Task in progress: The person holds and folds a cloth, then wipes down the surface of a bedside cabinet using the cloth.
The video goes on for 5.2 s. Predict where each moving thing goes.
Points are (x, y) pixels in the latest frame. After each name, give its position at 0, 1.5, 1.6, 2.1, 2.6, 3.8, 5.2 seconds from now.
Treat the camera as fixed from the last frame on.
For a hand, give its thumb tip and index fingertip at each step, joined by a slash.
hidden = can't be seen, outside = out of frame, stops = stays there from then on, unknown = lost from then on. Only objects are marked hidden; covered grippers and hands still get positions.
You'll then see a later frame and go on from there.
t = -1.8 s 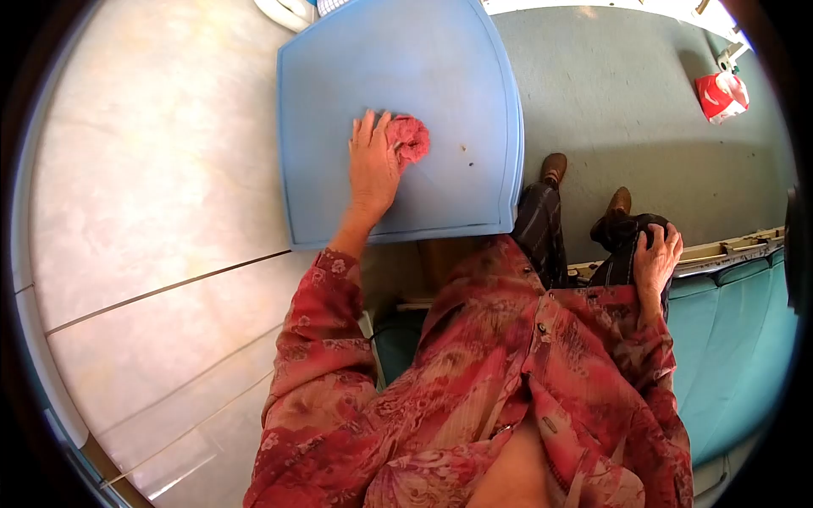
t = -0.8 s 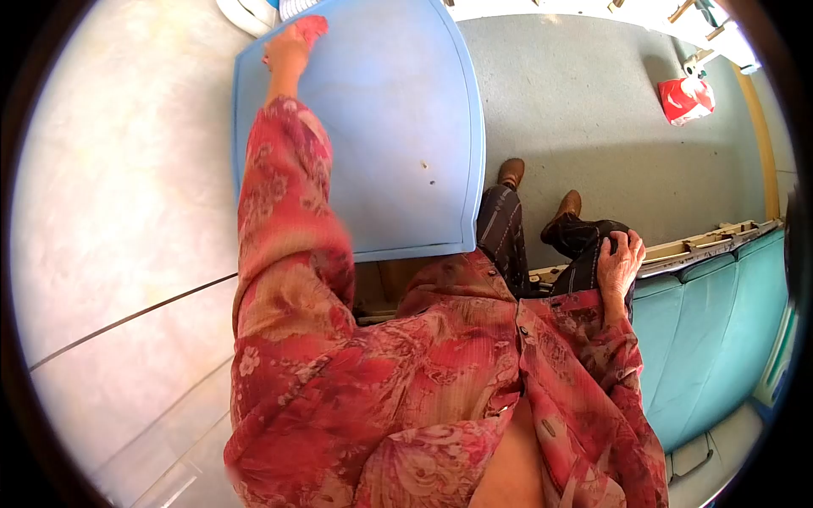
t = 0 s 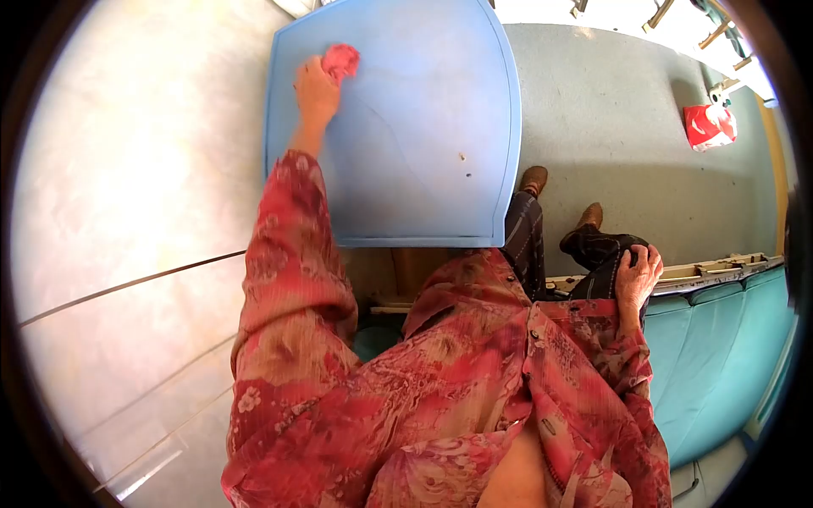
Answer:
pink cloth: (339, 61) (408, 129) (408, 122) (390, 31) (389, 45) (387, 45) (457, 60)
left hand: (331, 71)/(323, 58) (383, 134)/(389, 125) (386, 123)/(394, 115) (373, 40)/(375, 29) (371, 46)/(372, 27) (373, 41)/(371, 26) (435, 64)/(439, 57)
right hand: (628, 254)/(636, 248) (627, 256)/(635, 249) (628, 255)/(636, 249) (628, 254)/(635, 250) (620, 252)/(626, 247) (610, 249)/(615, 244) (626, 256)/(632, 251)

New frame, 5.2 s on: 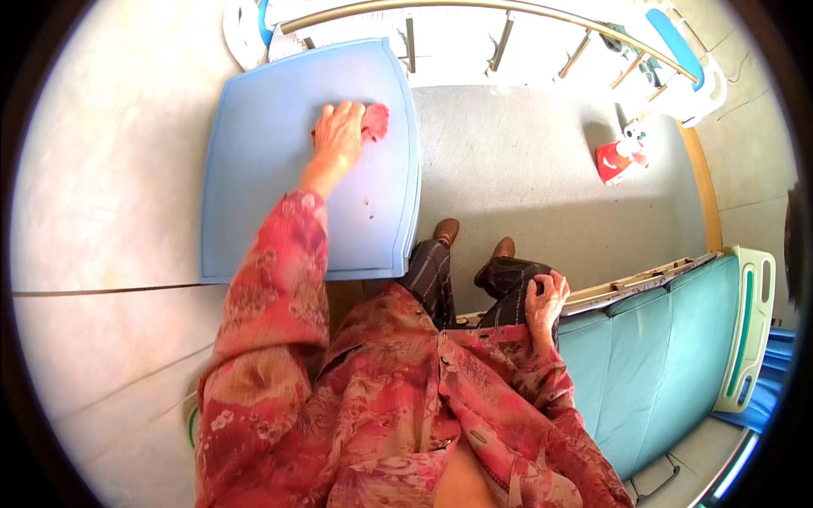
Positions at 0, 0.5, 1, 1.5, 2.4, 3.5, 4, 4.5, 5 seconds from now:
pink cloth: (372, 122) (390, 143) (410, 88) (405, 204) (383, 178) (343, 185) (317, 91) (340, 183) (322, 83)
left hand: (354, 125)/(357, 119) (382, 151)/(374, 137) (406, 93)/(397, 81) (397, 218)/(388, 204) (371, 187)/(363, 177) (333, 193)/(326, 186) (308, 98)/(305, 94) (333, 190)/(323, 182) (317, 91)/(309, 84)

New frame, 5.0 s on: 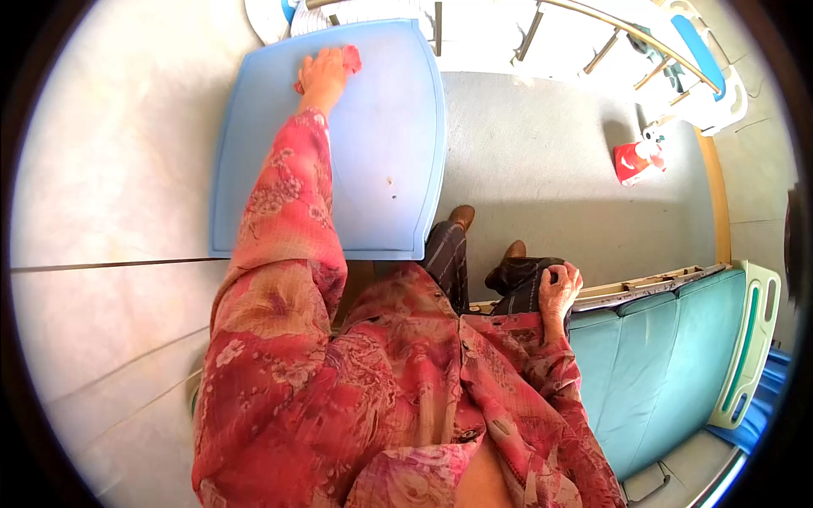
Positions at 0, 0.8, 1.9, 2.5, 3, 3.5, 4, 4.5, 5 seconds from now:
pink cloth: (348, 58) (287, 70) (299, 215) (251, 109) (305, 231) (352, 233) (372, 225) (258, 213) (376, 223)
left hand: (343, 66)/(334, 59) (282, 80)/(280, 74) (283, 224)/(284, 216) (247, 110)/(237, 97) (297, 232)/(295, 225) (339, 230)/(344, 222) (357, 224)/(362, 219) (255, 218)/(259, 210) (360, 227)/(366, 216)

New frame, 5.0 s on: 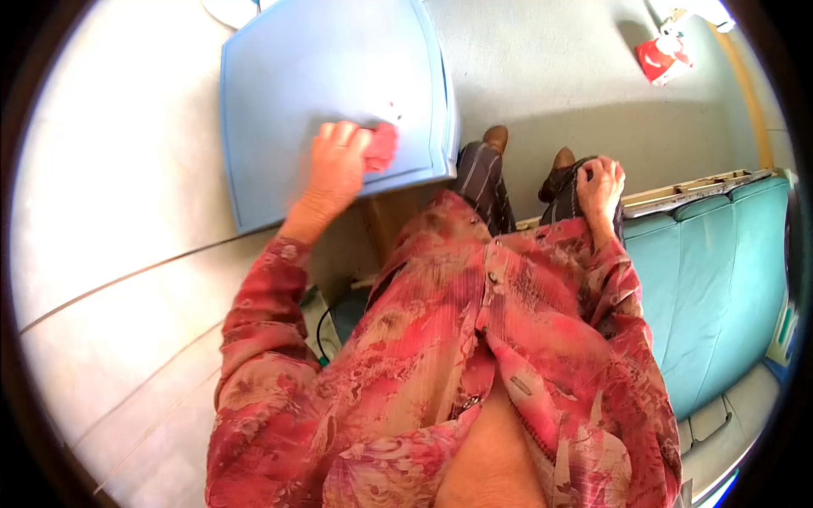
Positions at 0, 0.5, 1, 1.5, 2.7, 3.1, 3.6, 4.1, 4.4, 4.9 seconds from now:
pink cloth: (379, 146) outside (410, 146) (411, 15) (390, 91) outside (424, 116) outside (424, 56) (397, 50)
left hand: (364, 154)/(366, 141) (394, 4)/outside (389, 147)/(396, 137) (397, 21)/(400, 15) (367, 97)/(372, 88) outside (408, 119)/(406, 109) (403, 5)/outside (411, 61)/(404, 55) (381, 58)/(379, 51)

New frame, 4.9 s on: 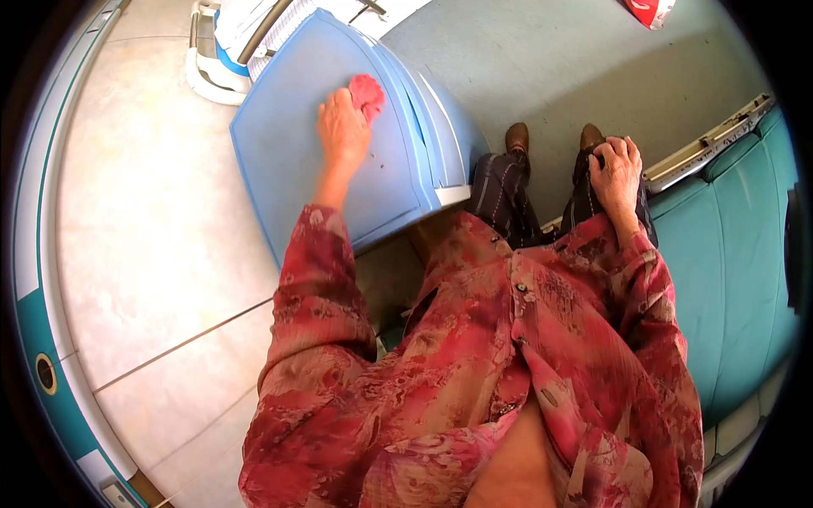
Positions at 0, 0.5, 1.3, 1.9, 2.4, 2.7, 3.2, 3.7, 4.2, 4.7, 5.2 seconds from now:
pink cloth: (366, 97) (311, 29) (375, 196) (306, 55) (244, 134) (266, 133) (378, 210) (290, 169) (362, 188) (280, 243) (287, 248)
left hand: (354, 110)/(350, 105) (313, 36)/(303, 34) (359, 204)/(357, 198) (302, 66)/(299, 59) (245, 138)/(238, 138) (269, 138)/(260, 138) (359, 216)/(359, 213) (286, 181)/(281, 174) (353, 197)/(349, 195) (275, 251)/(270, 245) (284, 251)/(279, 249)

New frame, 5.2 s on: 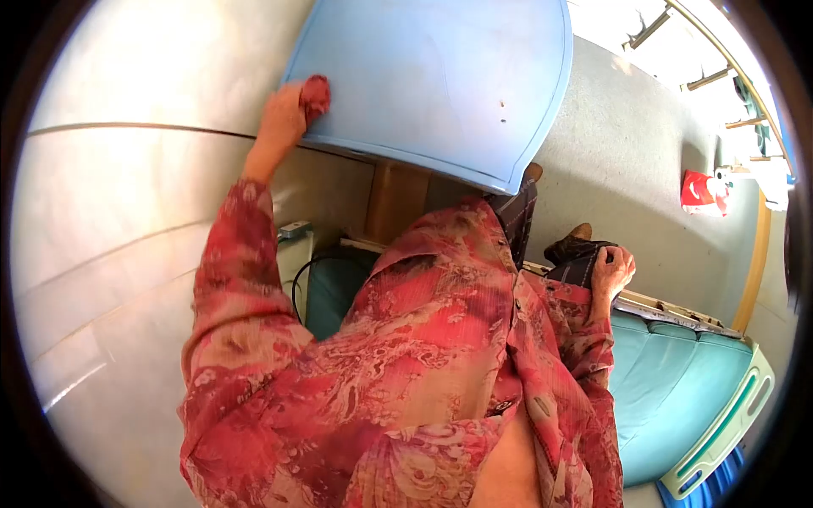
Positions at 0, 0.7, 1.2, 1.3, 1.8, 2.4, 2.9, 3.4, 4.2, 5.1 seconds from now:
pink cloth: (314, 97) (308, 60) (402, 124) (435, 134) (570, 39) (495, 149) (546, 30) (542, 42) outside (547, 153)
left hand: (308, 96)/(304, 90) (299, 64)/(301, 56) (383, 122)/(389, 117) (415, 125)/(421, 122) (558, 33)/(560, 31) (479, 140)/(487, 134) (533, 29)/(535, 23) (526, 36)/(526, 31) outside (536, 140)/(542, 133)

